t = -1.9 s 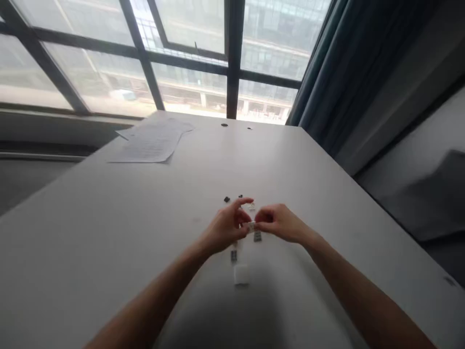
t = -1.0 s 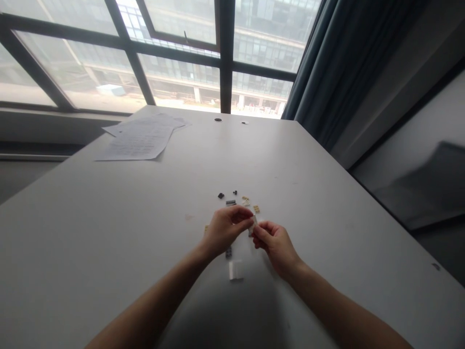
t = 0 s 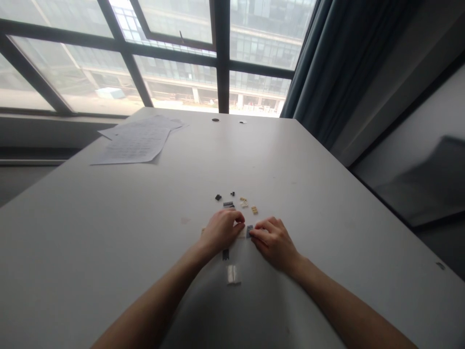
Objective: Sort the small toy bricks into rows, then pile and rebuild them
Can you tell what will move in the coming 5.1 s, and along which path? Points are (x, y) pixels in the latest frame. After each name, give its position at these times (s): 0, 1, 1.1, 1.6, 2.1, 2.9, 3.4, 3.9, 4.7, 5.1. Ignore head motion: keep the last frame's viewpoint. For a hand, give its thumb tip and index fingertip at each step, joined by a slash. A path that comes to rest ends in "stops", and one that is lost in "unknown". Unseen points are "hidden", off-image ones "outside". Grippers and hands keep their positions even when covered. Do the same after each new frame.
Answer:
small white brick: hidden hidden hidden hidden hidden (264, 219) (263, 220) (262, 221) (255, 233) (254, 232)
left hand: (241, 224)/(244, 225) (240, 235)/(246, 229) (241, 235)/(246, 229) (237, 223)/(239, 210) (211, 203)/(212, 199) (202, 199)/(201, 196) (199, 198)/(199, 195) (198, 198)/(198, 195) (253, 234)/(253, 236) (253, 237)/(253, 238)
right hand: (253, 237)/(249, 235) (251, 235)/(247, 235) (251, 235)/(247, 234) (263, 224)/(258, 218) (263, 224)/(259, 223) (268, 218)/(262, 217) (267, 220)/(263, 220) (265, 221)/(261, 220) (258, 230)/(261, 230) (255, 231)/(257, 233)

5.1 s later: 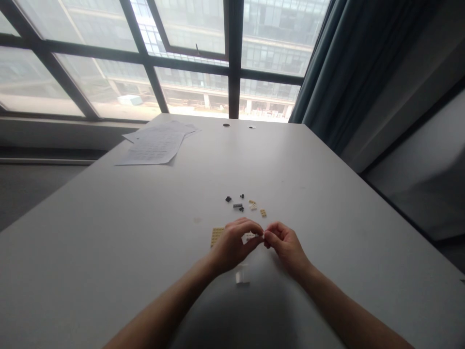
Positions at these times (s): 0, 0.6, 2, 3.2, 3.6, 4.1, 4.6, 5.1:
small white brick: (264, 234) hidden (222, 221) stops
tan 2x3 plate: (264, 213) (264, 213) (272, 210) (283, 205) (276, 209) (262, 224) (259, 230) (257, 230)
narrow tan strip: (253, 203) (253, 203) (253, 203) (274, 242) (272, 247) stops
left hand: (263, 238)/(264, 239) (225, 220)/(224, 222) (222, 206)/(224, 203) (272, 240)/(271, 242) (263, 231)/(266, 225) (256, 231)/(261, 219) (259, 234)/(259, 232) (256, 235)/(260, 229)
right hand: (265, 232)/(267, 234) (269, 230)/(269, 228) (274, 213)/(272, 209) (284, 206)/(286, 202) (276, 211)/(278, 207) (265, 218)/(262, 224) (263, 225)/(265, 230) (260, 234)/(259, 232)

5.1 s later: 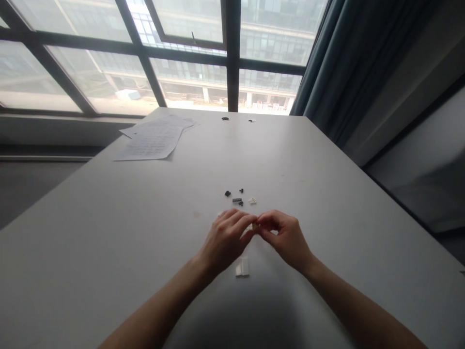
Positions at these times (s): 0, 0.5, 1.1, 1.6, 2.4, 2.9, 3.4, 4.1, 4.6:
small white brick: (219, 214) (219, 214) (219, 214) (219, 214) (219, 214) (219, 214) (219, 214) (219, 214) (229, 213)
tan 2x3 plate: (255, 224) (240, 208) (238, 210) (254, 232) (259, 247) (259, 247) (252, 244) stops
narrow tan strip: (270, 241) (270, 241) (268, 242) (269, 230) (260, 253) (259, 253) (252, 249) stops
left hand: (254, 229)/(258, 224) (243, 219)/(241, 207) (238, 219)/(240, 209) (257, 242)/(255, 231) (255, 252)/(258, 247) (230, 216)/(226, 211) (201, 220)/(200, 221) (210, 220)/(210, 217) (229, 213)/(229, 213)
right hand: (257, 228)/(257, 226) (271, 241)/(265, 231) (272, 250)/(268, 246) (270, 237)/(269, 230) (266, 252)/(264, 247) (263, 253)/(260, 242) (255, 250)/(254, 244) (260, 239)/(257, 233) (270, 226)/(267, 225)

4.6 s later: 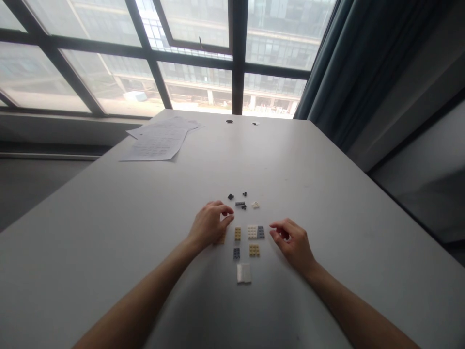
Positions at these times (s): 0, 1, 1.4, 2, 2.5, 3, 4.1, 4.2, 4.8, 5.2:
small white brick: (232, 218) (250, 215) (253, 221) stops
tan 2x3 plate: (254, 249) (254, 249) (254, 249) (254, 249) (254, 249) (253, 249) (210, 257) (213, 258) stops
narrow tan strip: (254, 255) (254, 255) (254, 255) (254, 255) (254, 255) (253, 256) (209, 264) (211, 265) stops
curved white piece: (255, 206) (255, 206) (255, 206) (279, 256) (248, 296) stops
left hand: (232, 216)/(232, 216) (251, 216)/(252, 213) (221, 206)/(220, 205) (206, 220)/(208, 220) (207, 223)/(209, 223) (206, 224)/(209, 223) (204, 222)/(207, 222) (204, 227)/(207, 225) (209, 261)/(214, 255) (202, 240)/(205, 232)
right hand: (273, 232)/(271, 230) (280, 223)/(277, 222) (260, 209)/(254, 200) (280, 261)/(285, 259) (239, 306)/(252, 300) (256, 258)/(254, 247) (211, 264)/(218, 261) (214, 266)/(220, 257) (217, 263)/(222, 260) (238, 226)/(239, 219)

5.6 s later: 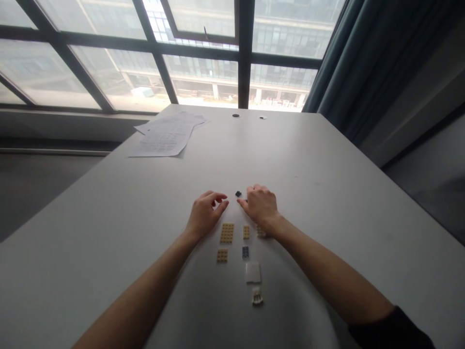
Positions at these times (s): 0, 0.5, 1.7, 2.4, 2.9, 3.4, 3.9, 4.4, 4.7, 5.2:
small white brick: (261, 219) (261, 219) (261, 219) (261, 219) (261, 219) (261, 219) (270, 215) (277, 211) stops
long gray brick: (253, 202) (261, 202) (282, 225) (281, 226) (281, 226) (281, 226) (257, 219) (270, 212) (263, 212) (264, 212)
tan 2x4 plate: (246, 233) (246, 233) (246, 233) (247, 230) (248, 223) (251, 216) (250, 216) (253, 215) (258, 212) (260, 212)
left hand: (227, 202)/(227, 200) (217, 206)/(218, 204) (238, 218)/(238, 211) (249, 237)/(248, 228) (250, 228)/(249, 221) (254, 221)/(252, 215) (251, 221)/(251, 215) (255, 221)/(254, 215) (260, 217)/(260, 211) (263, 219)/(261, 210)
right hand: (239, 200)/(248, 197) (263, 206)/(258, 198) (283, 232)/(280, 219) (284, 234)/(280, 221) (284, 233)/(279, 221) (283, 233)/(279, 222) (261, 226)/(254, 214) (271, 217)/(267, 208) (265, 218)/(260, 208) (265, 219)/(260, 207)

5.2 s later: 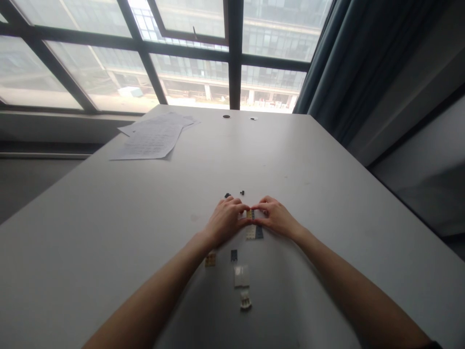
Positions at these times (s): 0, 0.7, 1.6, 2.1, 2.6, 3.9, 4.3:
small white brick: (265, 214) (264, 215) (259, 256) (231, 240) (237, 242) hidden (249, 257)
small dark piece: (242, 207) (242, 206) (247, 238) (212, 211) (212, 212) (216, 215) (218, 217)
gray 2x3 plate: (234, 256) (234, 256) (234, 256) (234, 256) (234, 256) (237, 248) (270, 212)
left hand: (252, 221)/(251, 212) (241, 207)/(243, 208) (246, 241)/(246, 238) (211, 212)/(209, 211) (213, 214)/(211, 213) (217, 216)/(215, 215) (218, 218)/(216, 216)
right hand: (254, 220)/(249, 209) (267, 214)/(264, 214) (264, 256)/(262, 255) (233, 238)/(233, 237) (241, 240)/(242, 241) (238, 254)/(238, 249) (270, 213)/(268, 211)

